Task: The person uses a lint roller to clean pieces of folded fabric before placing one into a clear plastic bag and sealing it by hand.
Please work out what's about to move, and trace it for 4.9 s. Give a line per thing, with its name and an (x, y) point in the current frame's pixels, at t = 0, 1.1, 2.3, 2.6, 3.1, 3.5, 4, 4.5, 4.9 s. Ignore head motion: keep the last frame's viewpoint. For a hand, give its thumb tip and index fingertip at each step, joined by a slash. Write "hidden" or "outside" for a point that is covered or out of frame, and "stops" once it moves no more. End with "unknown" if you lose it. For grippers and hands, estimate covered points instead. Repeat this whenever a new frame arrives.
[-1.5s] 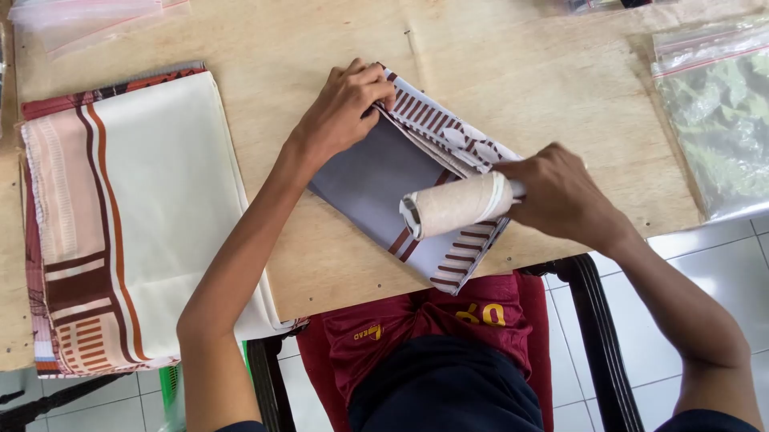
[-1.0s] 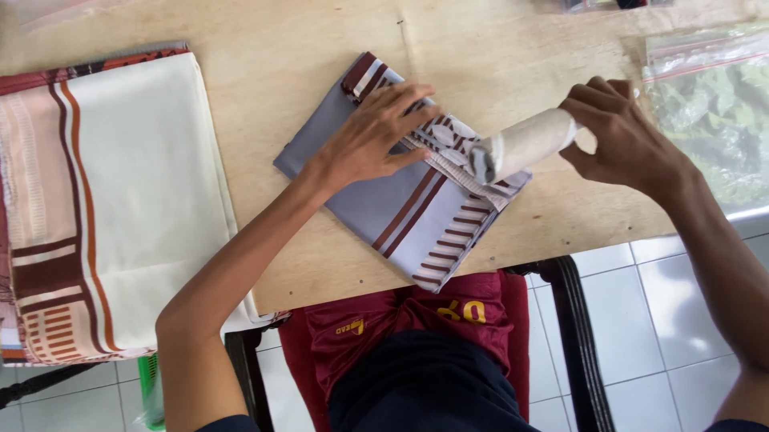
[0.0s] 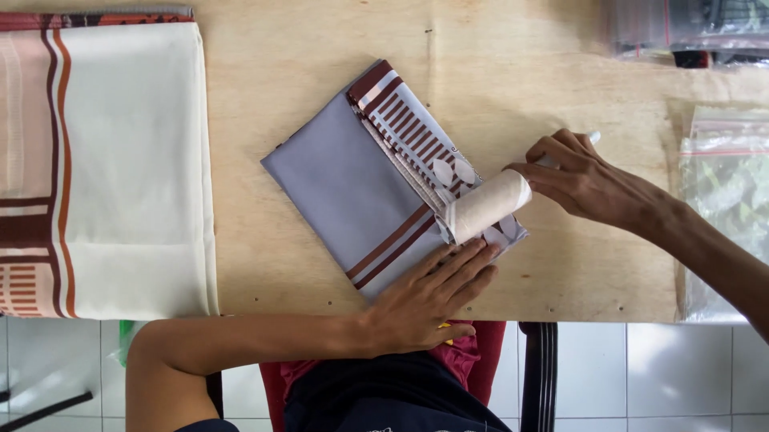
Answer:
folded gray patterned fabric: (390, 190) (390, 188) (388, 203) (388, 203) (395, 201) (398, 205) (398, 203) (403, 204) (397, 196)
lint roller with white handle: (501, 198) (452, 48) (496, 227) (513, 256) (527, 151) (452, 158) (452, 156) (540, 169) (493, 169)
left hand: (478, 332)/(499, 266) (494, 247)/(519, 211) (414, 115)/(423, 97) (415, 113)/(420, 101) (375, 90)/(386, 80) (416, 98)/(440, 64) (420, 99)/(441, 58) (412, 101)/(420, 73) (372, 85)/(380, 84)
right hand: (536, 187)/(511, 170) (489, 42)/(481, 42) (544, 212)/(513, 199) (559, 235)/(525, 226) (536, 202)/(557, 208) (491, 174)/(485, 152) (492, 171)/(482, 147) (543, 209)/(546, 200) (487, 215)/(514, 215)

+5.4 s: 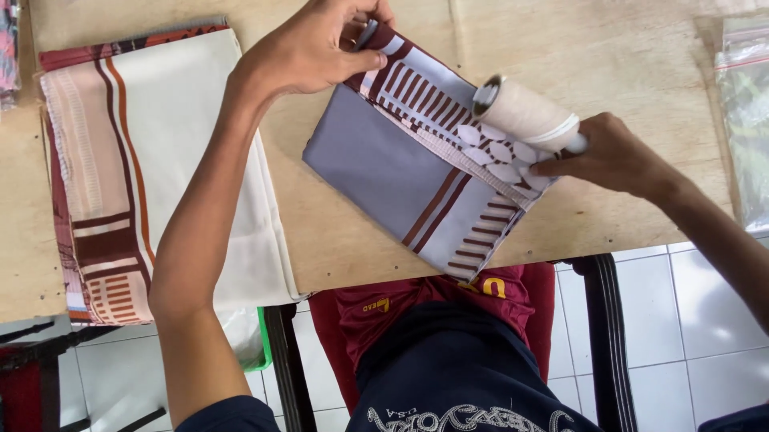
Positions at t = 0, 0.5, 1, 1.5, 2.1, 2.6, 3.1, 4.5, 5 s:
folded gray patterned fabric: (427, 156) (472, 50) (463, 138) (455, 83) (464, 171) (462, 157) (461, 162) (461, 171) (462, 171)
lint roller with white handle: (538, 120) (606, 135) (554, 218) (617, 28) (554, 272) (587, 236) (562, 247) (569, 291) (534, 262)
left hand: (381, 57)/(389, 43) (324, 92)/(347, 96) (379, 210)/(385, 201) (328, 73)/(348, 42) (378, 250)/(400, 223) (375, 216)/(390, 217) (410, 219)/(441, 212) (379, 264)/(388, 246) (440, 214)/(435, 179)
right hand: (542, 177)/(564, 164) (627, 107)/(616, 108) (565, 185)/(572, 177) (589, 69)/outside (557, 246)/(563, 231) (559, 213)/(570, 192) (557, 218)/(566, 202) (577, 261)/(571, 243) (513, 312)/(508, 306)

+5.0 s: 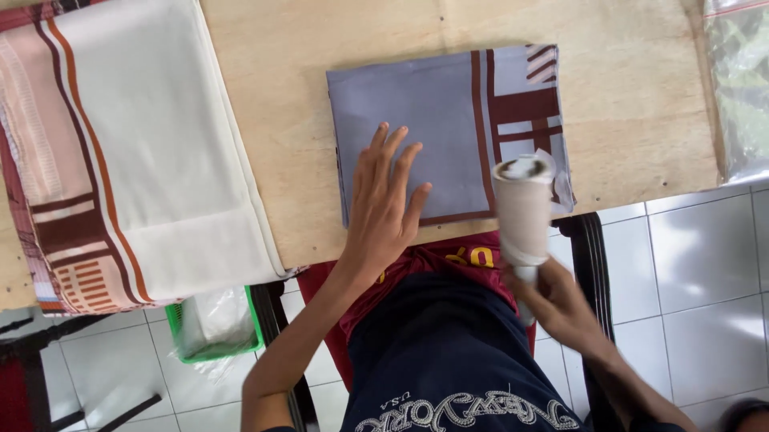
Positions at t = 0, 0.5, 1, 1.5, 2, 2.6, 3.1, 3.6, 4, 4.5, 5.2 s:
folded gray patterned fabric: (449, 137) (448, 133) (448, 134) (444, 135) (451, 140) (447, 131) (451, 142) (454, 155) (454, 141) (442, 145) (443, 148)
lint roller with white handle: (524, 228) (500, 195) (524, 197) (579, 173) (467, 84) (551, 65) (377, 145) (370, 83) (406, 7) (553, 92) (550, 107)
left hand: (428, 183)/(422, 146) (431, 172)/(416, 125) (437, 175)/(417, 123) (436, 176)/(416, 127) (429, 111)/(411, 60) (473, 150)/(463, 94) (549, 254)/(578, 209) (464, 181)/(472, 136) (439, 187)/(440, 146) (573, 245)/(609, 191) (568, 244)/(606, 194)
right hand: (504, 278)/(498, 273) (507, 244)/(488, 259) (524, 246)/(513, 270) (569, 225)/(571, 234) (476, 141)/(479, 132) (563, 134)/(595, 105) (430, 149)/(417, 136) (430, 93)/(412, 70) (461, 27)/(455, 3) (588, 104)/(583, 83) (583, 114)/(576, 91)

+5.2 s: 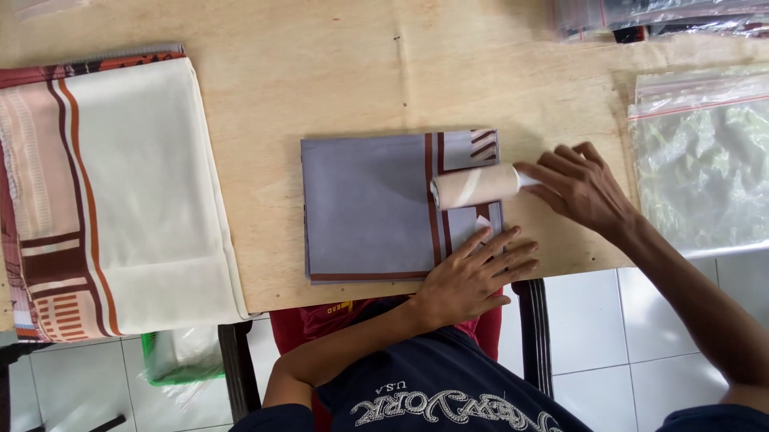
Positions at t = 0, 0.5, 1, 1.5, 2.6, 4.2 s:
lint roller with white handle: (490, 184) (470, 73) outside (402, 30) stops
left hand: (510, 301)/(540, 261) (515, 305)/(538, 269) (336, 244)/(308, 232) (325, 235)/(304, 217) (344, 236)/(339, 205) (235, 67)/(205, 18)
right hand: (526, 186)/(519, 167) (500, 85)/(502, 68) (454, 4)/outside (514, 281)/(523, 276) (376, 196)/(344, 169) unknown

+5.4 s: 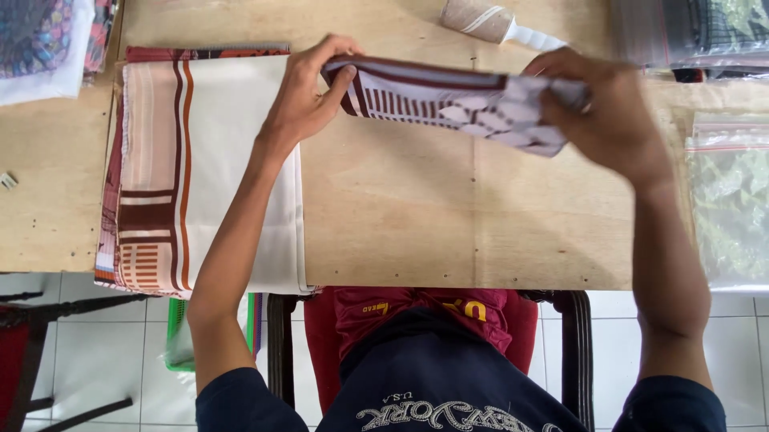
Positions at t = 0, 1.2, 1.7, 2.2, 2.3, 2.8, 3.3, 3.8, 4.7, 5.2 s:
folded gray patterned fabric: (457, 102) (442, 163) (442, 163) (437, 163) (441, 162) (440, 161) (443, 158) (441, 154) (444, 161) (444, 163)
lint roller with white handle: (496, 26) (507, 47) (439, 137) (484, 114) (449, 141) (467, 140) (421, 113) (548, 83) (386, 204) (387, 140)
left hand: (350, 65)/(357, 61) (397, 156)/(416, 145) (402, 157)/(414, 145) (402, 158)/(415, 143) (402, 158)/(415, 144) (401, 158)/(412, 144) (370, 122)/(381, 114) (367, 125)/(365, 119) (364, 99)/(372, 99) (367, 86)/(371, 89)
right hand: (544, 93)/(531, 78) (521, 93)/(524, 80) (454, 177)/(446, 178) (490, 168)/(476, 162) (466, 181)/(454, 180) (478, 180)/(466, 181) (439, 166)/(421, 159) (543, 125)/(534, 127) (420, 206)/(414, 191) (415, 148)/(416, 137)

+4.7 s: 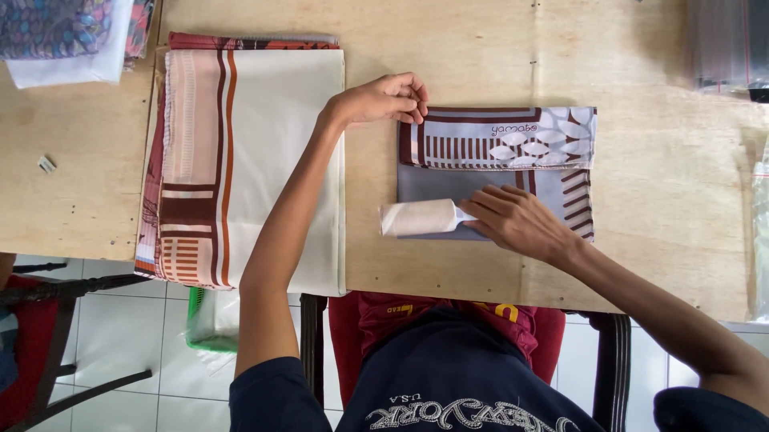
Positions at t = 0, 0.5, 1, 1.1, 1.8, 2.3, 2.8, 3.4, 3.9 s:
lint roller with white handle: (435, 216) (440, 149) (471, 193) (476, 201) (560, 217) (518, 223) (520, 238) (657, 92) (635, 62)
left hand: (416, 103)/(424, 103) (420, 89)/(423, 93) (445, 115)/(442, 114) (444, 152)/(447, 132) (435, 225)/(433, 172) (435, 226)/(432, 172) (433, 225)/(431, 171) (427, 206)/(430, 165) (411, 133)/(402, 113)
right hand: (467, 219)/(462, 203) (467, 158)/(468, 146) (493, 233)/(509, 209) (491, 250)/(523, 229) (543, 263)/(529, 262) (513, 270)/(502, 270) (521, 283)/(507, 282) (645, 142)/(634, 145) (593, 114)/(602, 98)

